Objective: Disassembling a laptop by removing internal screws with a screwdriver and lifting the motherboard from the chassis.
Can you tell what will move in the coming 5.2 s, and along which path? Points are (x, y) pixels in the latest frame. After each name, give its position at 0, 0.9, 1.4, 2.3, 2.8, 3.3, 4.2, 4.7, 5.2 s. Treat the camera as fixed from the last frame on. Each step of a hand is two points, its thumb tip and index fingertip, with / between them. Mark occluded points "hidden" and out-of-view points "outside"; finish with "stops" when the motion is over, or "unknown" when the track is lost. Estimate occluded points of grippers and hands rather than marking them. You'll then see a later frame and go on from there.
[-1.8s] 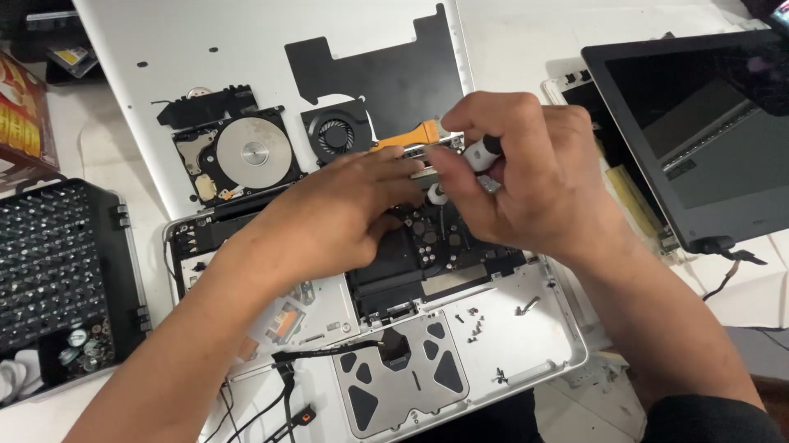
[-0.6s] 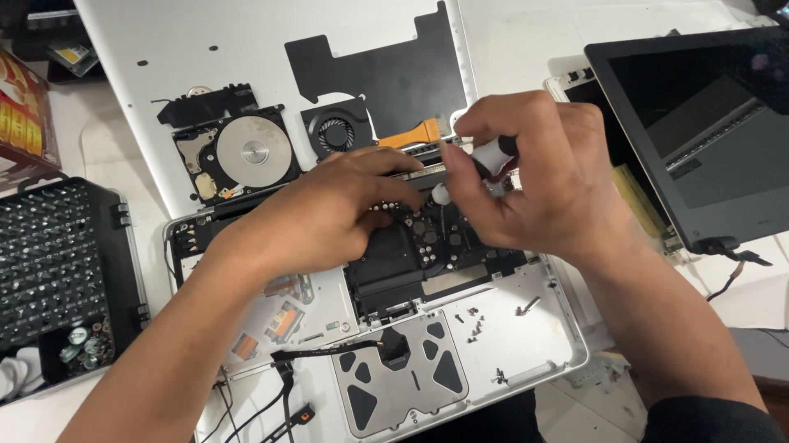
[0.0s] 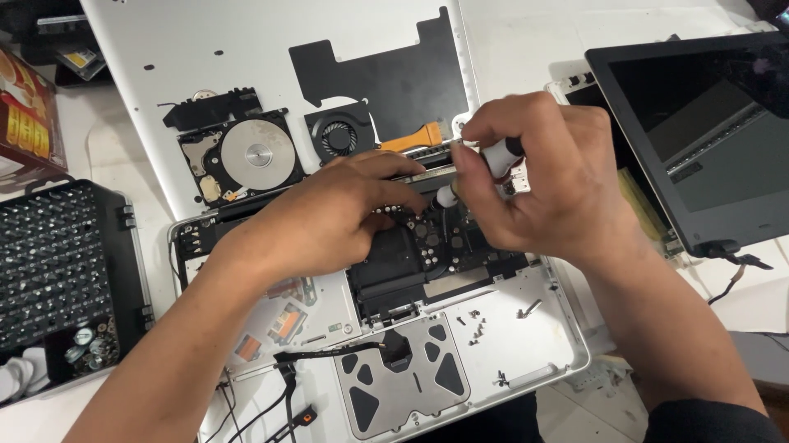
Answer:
white and black precision screwdriver: (485, 167) (484, 167) (494, 162) (505, 159) (553, 128) (570, 93) (572, 104) stops
left hand: (372, 223)/(422, 215) (375, 226)/(424, 214) (365, 228)/(425, 215) (420, 231)/(425, 223) (420, 214)/(419, 204) (441, 217)/(421, 228) (501, 298)/(503, 314) (476, 314)/(494, 315) (501, 331)/(509, 329)
right hand: (462, 141)/(481, 128) (443, 167)/(490, 116) (462, 139)/(495, 99) (472, 130)/(508, 97) (529, 88)/(579, 48) (551, 40)/(587, 27) (543, 60)/(575, 43) (547, 64)/(574, 44) (543, 69)/(572, 50)

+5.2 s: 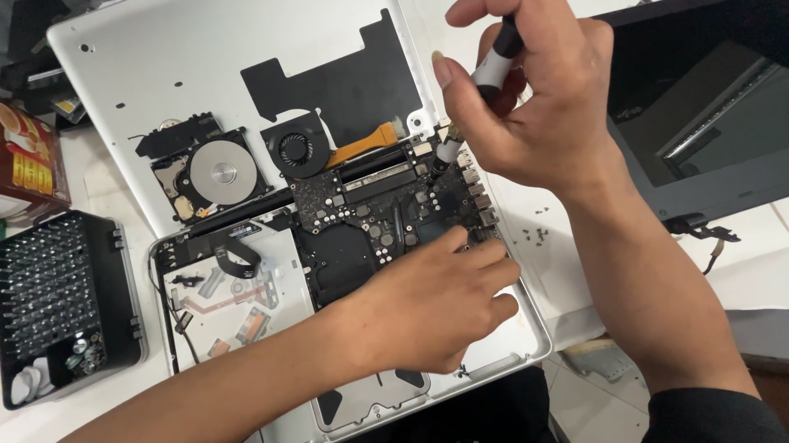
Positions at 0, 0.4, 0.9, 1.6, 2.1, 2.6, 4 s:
white and black precision screwdriver: (481, 89) (478, 91) (481, 88) (479, 90) (479, 90) (473, 118) (478, 155)
left hand: (464, 318)/(471, 315) (487, 302)/(493, 315) (500, 335)/(500, 314) (466, 338)/(486, 333) (472, 343)/(497, 332) (393, 242)/(404, 200) (413, 273)/(407, 198)
right hand: (443, 56)/(460, 34) (439, 57)/(458, 36) (443, 54)/(462, 33) (442, 57)/(463, 35) (442, 58)/(463, 37) (441, 78)/(459, 55) (440, 125)/(466, 108)

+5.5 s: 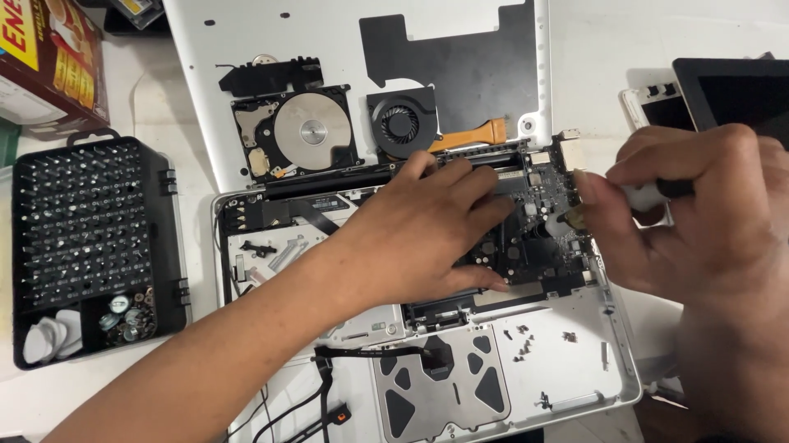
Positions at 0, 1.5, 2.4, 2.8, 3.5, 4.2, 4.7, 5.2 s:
white and black precision screwdriver: (623, 202) (624, 212) (642, 197) (639, 209) (617, 194) (629, 198) (627, 201) (625, 189)
left hand: (506, 295)/(506, 209) (493, 265)/(518, 243) (493, 272)/(519, 242) stops
right hand: (577, 178)/(644, 157) (583, 223)/(621, 163) (608, 207)/(617, 157) (634, 207)/(624, 188) (594, 191)/(624, 154) (615, 182)/(625, 154) (601, 212)/(625, 152) (584, 224)/(633, 125)

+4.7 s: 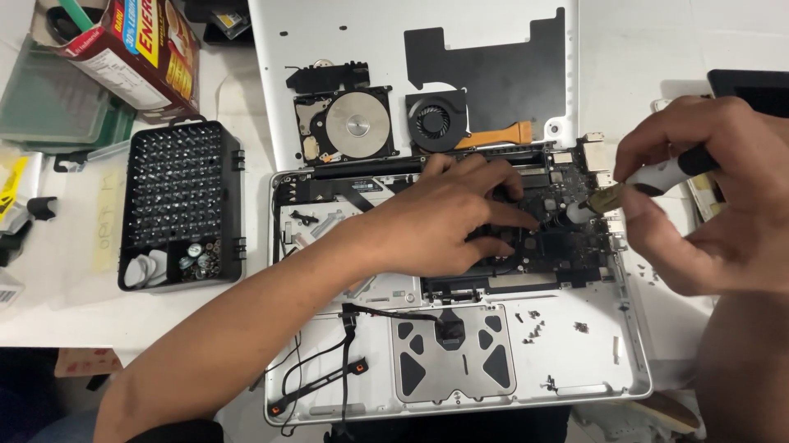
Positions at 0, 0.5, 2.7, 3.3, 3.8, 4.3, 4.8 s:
white and black precision screwdriver: (634, 187) (637, 180) (672, 168) (662, 156) (655, 153) (681, 129) (717, 120)
left hand: (504, 257)/(537, 231) (505, 256)/(534, 233) (512, 254)/(540, 227) (514, 252)/(543, 228) (540, 240)/(536, 233) (530, 233)/(526, 229) (550, 241)/(545, 238)
right hand: (608, 197)/(634, 143) (597, 212)/(647, 121) (684, 122)/(695, 107) (641, 128)/(664, 108) (628, 126)/(660, 100) (654, 96)/(692, 78) (701, 70)/(744, 67)

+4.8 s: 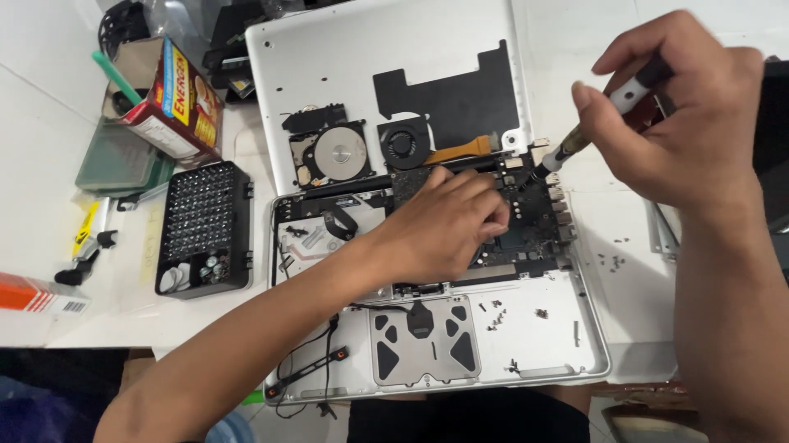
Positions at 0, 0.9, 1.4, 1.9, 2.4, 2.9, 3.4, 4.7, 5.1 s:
white and black precision screwdriver: (602, 114) (610, 123) (607, 123) (602, 125) (601, 124) (609, 119) (608, 116) (605, 83) (699, 50)
curved black heatsink pipe: (478, 234) (478, 234) (478, 234) (478, 234) (478, 234) (478, 234) (479, 221) (471, 222) (527, 148)
left hand: (497, 234)/(497, 233) (507, 298)/(523, 302) (506, 290)/(519, 305) (528, 295)/(516, 312) (512, 293)/(527, 309) (500, 300)/(504, 308) (512, 297)/(517, 306) (453, 270)/(487, 238) (522, 206)/(531, 180)
right hand: (579, 77)/(609, 70) (586, 84)/(616, 79) (583, 88)/(610, 82) (578, 91)/(605, 85) (577, 90)/(604, 86) (587, 78)/(618, 76) (589, 71)/(618, 67) (603, 44)/(651, 18) outside

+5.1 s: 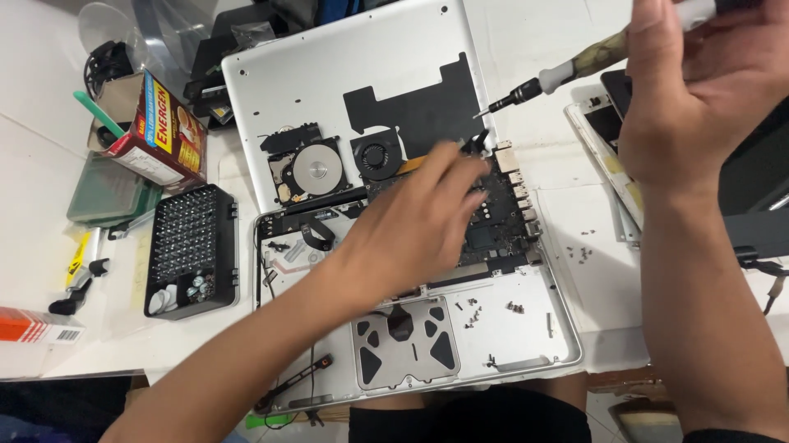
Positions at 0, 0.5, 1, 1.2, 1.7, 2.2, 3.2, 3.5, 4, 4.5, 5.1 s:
white and black precision screwdriver: (616, 49) (643, 49) (644, 52) (657, 48) (623, 95) (537, 119) (514, 109) (520, 107) (527, 98) (539, 90) (546, 87)
black laptop motherboard: (461, 214) (461, 214) (461, 214) (461, 214) (459, 214) (456, 216) (461, 215) (461, 215) (454, 213) (419, 201) (357, 178)
curved black heatsink pipe: (473, 148) (550, 107) (572, 126) (582, 134) (543, 162) stops
left hand: (479, 202)/(485, 178) (553, 166)/(579, 150) (571, 148)/(595, 122) (548, 141)/(581, 120) (461, 247)/(452, 172) (428, 234)/(424, 177) (437, 275)/(446, 182) (438, 275)/(447, 185) (428, 273)/(445, 186) (400, 273)/(412, 176) (351, 252)/(348, 156)
right hand: outside outside outside outside/(694, 56) outside/(665, 33) (511, 73)/(527, 50) (493, 83)/(516, 45) (497, 78)/(525, 41) (507, 61)/(534, 28) (526, 44)/(557, 14) (537, 35)/(578, 32)

